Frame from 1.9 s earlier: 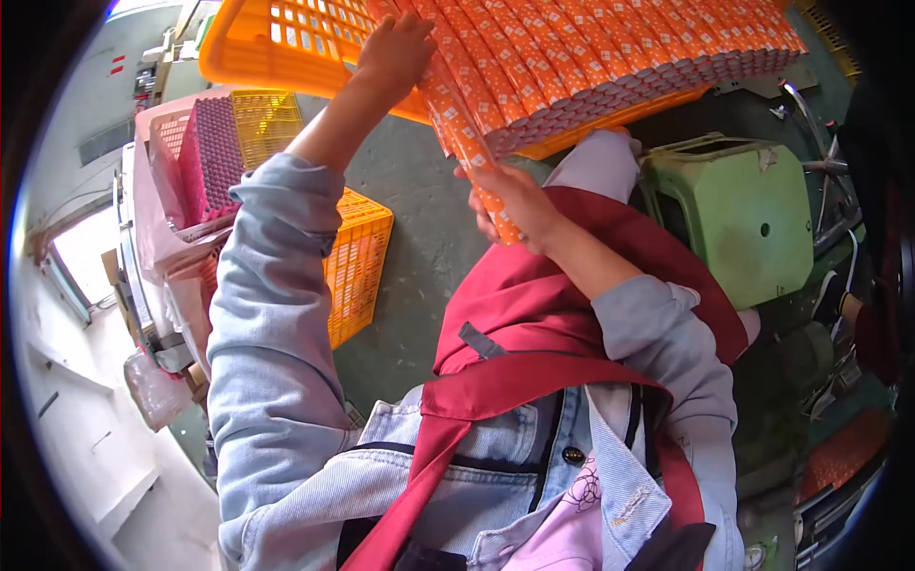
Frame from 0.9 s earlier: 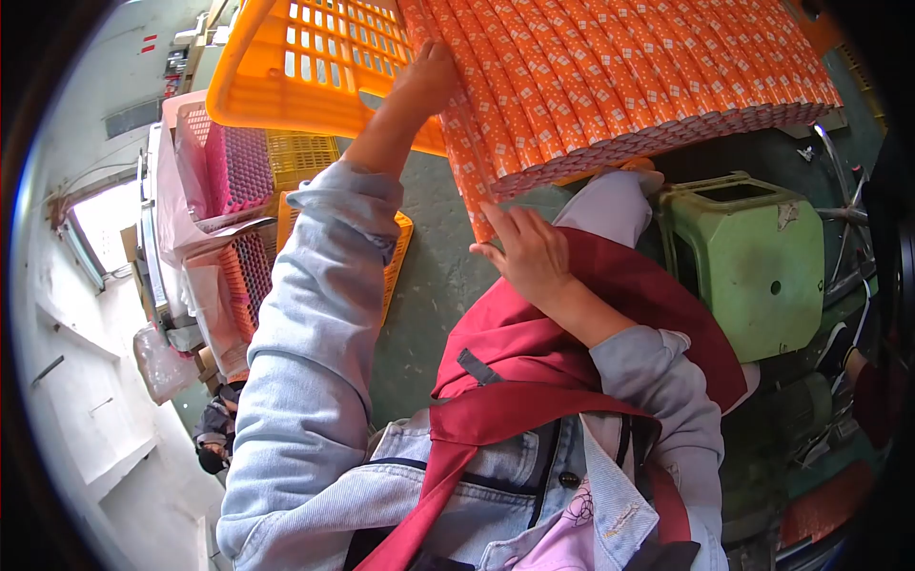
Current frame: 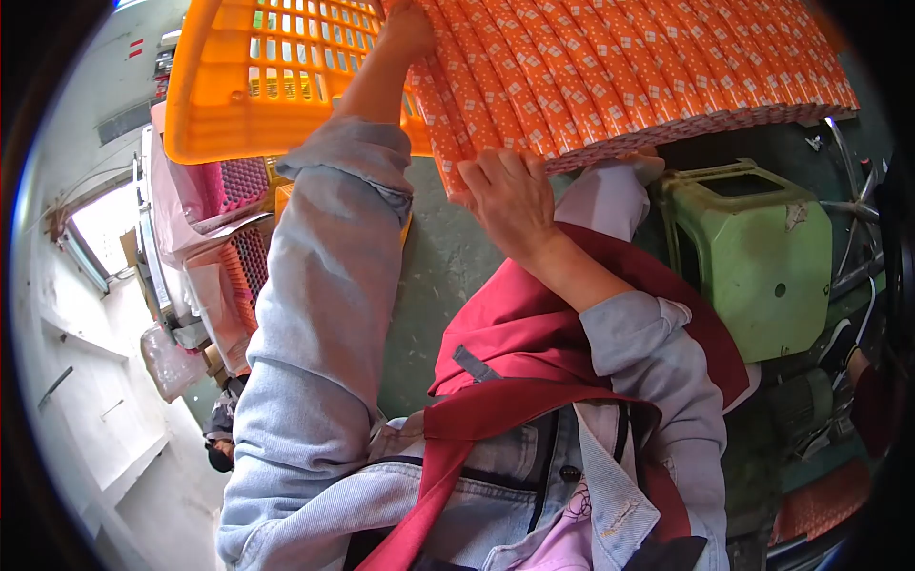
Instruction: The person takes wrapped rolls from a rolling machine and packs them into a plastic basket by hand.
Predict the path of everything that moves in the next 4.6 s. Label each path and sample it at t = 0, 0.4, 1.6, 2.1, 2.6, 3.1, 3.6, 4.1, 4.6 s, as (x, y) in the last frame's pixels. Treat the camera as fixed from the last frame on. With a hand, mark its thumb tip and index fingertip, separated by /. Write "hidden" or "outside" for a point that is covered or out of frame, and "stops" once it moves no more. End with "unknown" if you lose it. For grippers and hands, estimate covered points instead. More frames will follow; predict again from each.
orange patterned wrapping paper roll: (427, 83) (414, 99) stops
left hand: (413, 28)/(412, 5) outside (655, 363)/(656, 354) (663, 356)/(663, 346) (663, 359)/(663, 347) (664, 343)/(661, 344) (665, 332)/(661, 331) (666, 332)/(661, 332) outside
right hand: (457, 199)/(466, 172) (522, 275)/(531, 254) (643, 480)/(650, 478) (640, 440)/(645, 434) (649, 452)/(654, 445) (709, 515)/(712, 516) outside (786, 562)/(785, 570) (685, 561)/(698, 558)

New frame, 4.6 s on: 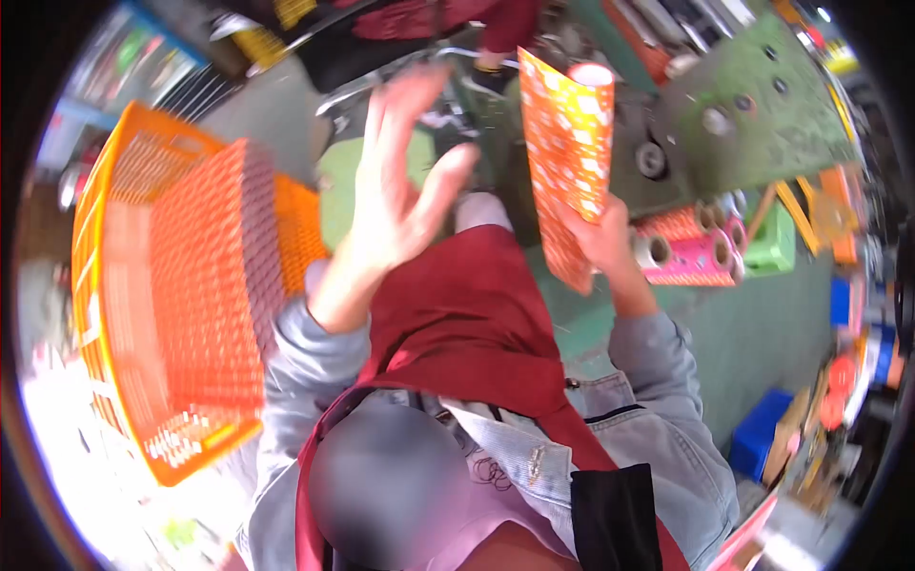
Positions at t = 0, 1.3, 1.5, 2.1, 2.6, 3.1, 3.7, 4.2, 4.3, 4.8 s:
orange patterned wrapping paper roll: (570, 171) (244, 268) (240, 302) (231, 366) (241, 398) (235, 398) (221, 398) stops
left hand: (466, 157)/(450, 100) (226, 297)/(202, 266) (233, 325)/(217, 302) (193, 380)/(186, 370) (212, 398)/(208, 392) (226, 402)/(220, 391) (221, 394)/(212, 391) (212, 387)/(205, 389) stops
right hand: (560, 206)/(563, 188) (304, 213)/(297, 203) (300, 248)/(293, 238) (323, 346)/(314, 328) (293, 402)/(301, 405) (282, 403)/(293, 410) (292, 408)/(276, 393) (274, 401)/(255, 398) stops

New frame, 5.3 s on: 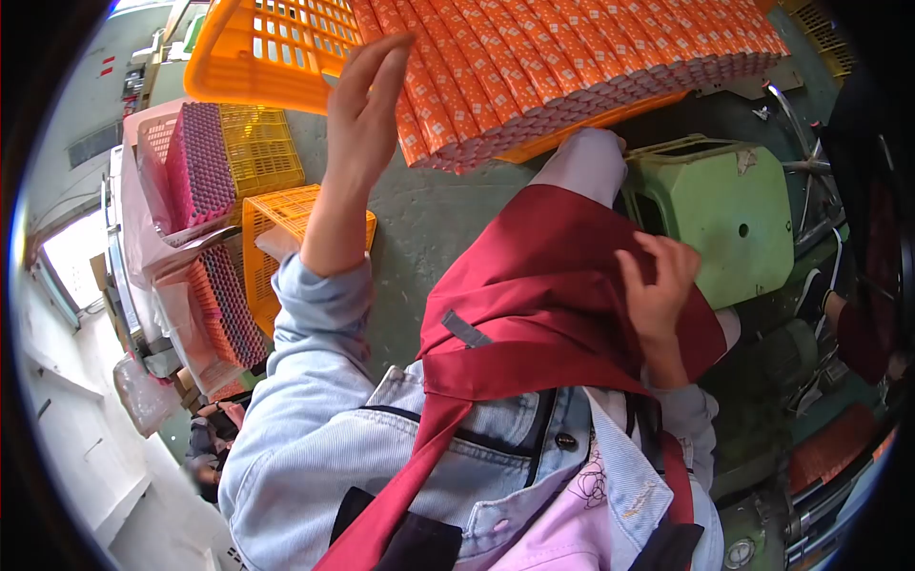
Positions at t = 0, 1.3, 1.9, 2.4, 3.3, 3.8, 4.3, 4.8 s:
orange patterned wrapping paper roll: (419, 77) (408, 66) (416, 71) (416, 75) (403, 46) stops
orange patterned wrapping paper roll: hidden hidden hidden (815, 484) (793, 565) (785, 539) (750, 556) (662, 411)
left hand: (403, 56)/(412, 46) (419, 81)/(428, 60) (424, 76)/(422, 59) (425, 71)/(422, 49) (761, 362)/(783, 355) (741, 443)/(758, 441) (731, 530)/(743, 552) (650, 329)/(652, 318)
right hand: (624, 255)/(639, 237) (440, 152)/(447, 149) (437, 153)/(442, 152) (444, 156)/(444, 152) (825, 518)/(824, 530) (755, 536)/(755, 541) (698, 483)/(710, 482) (738, 363)/(748, 367)

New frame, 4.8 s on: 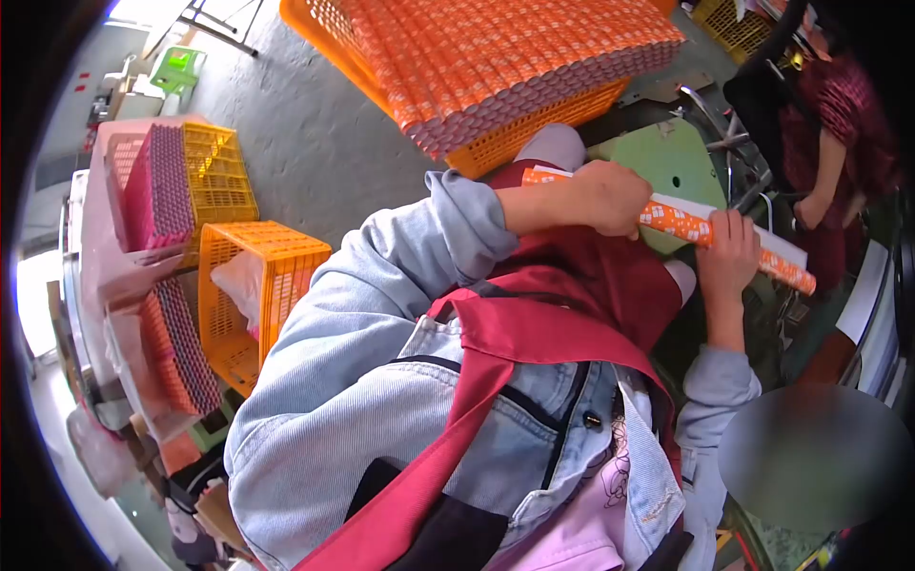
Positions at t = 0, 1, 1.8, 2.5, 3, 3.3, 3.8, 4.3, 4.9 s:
orange patterned wrapping paper roll: (669, 220) (622, 190) (568, 255) (537, 267) (547, 270) (549, 271) stops
left hand: (630, 212)/(628, 205) (615, 194)/(614, 186) (549, 249)/(547, 241) (534, 255)/(533, 248) (538, 257)/(537, 250) stops
right hand: (707, 229)/(715, 224) (651, 267)/(660, 262) (619, 274)/(625, 268) (601, 291)/(606, 286) stops

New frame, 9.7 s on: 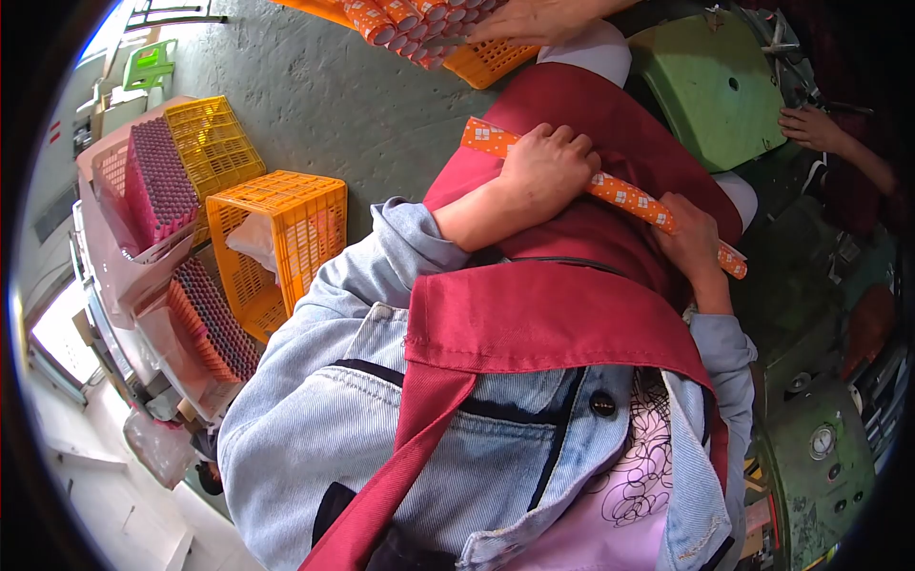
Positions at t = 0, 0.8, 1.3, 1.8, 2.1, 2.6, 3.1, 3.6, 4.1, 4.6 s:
orange patterned wrapping paper roll: (609, 188) (609, 188) (607, 189) (607, 189) (607, 187) (617, 161) (610, 96) (594, 115) (737, 108) (738, 114)
left hand: (579, 173)/(579, 167) (584, 178)/(578, 165) (583, 177)/(579, 166) (584, 176)/(579, 165) (580, 172)/(579, 168) (579, 163)/(581, 137) (471, 129)/(445, 104) (425, 86)/(429, 76) (355, 51)/(340, 58) (370, 16)/(345, 37)
right hand: (654, 216)/(664, 212) (656, 219)/(664, 213) (655, 217)/(664, 212) (655, 217)/(664, 213) (654, 216)/(664, 212) (677, 196)/(684, 191) (673, 160)/(681, 151) (651, 165)/(661, 154) (728, 148)/(735, 149) (731, 154)/(742, 160)

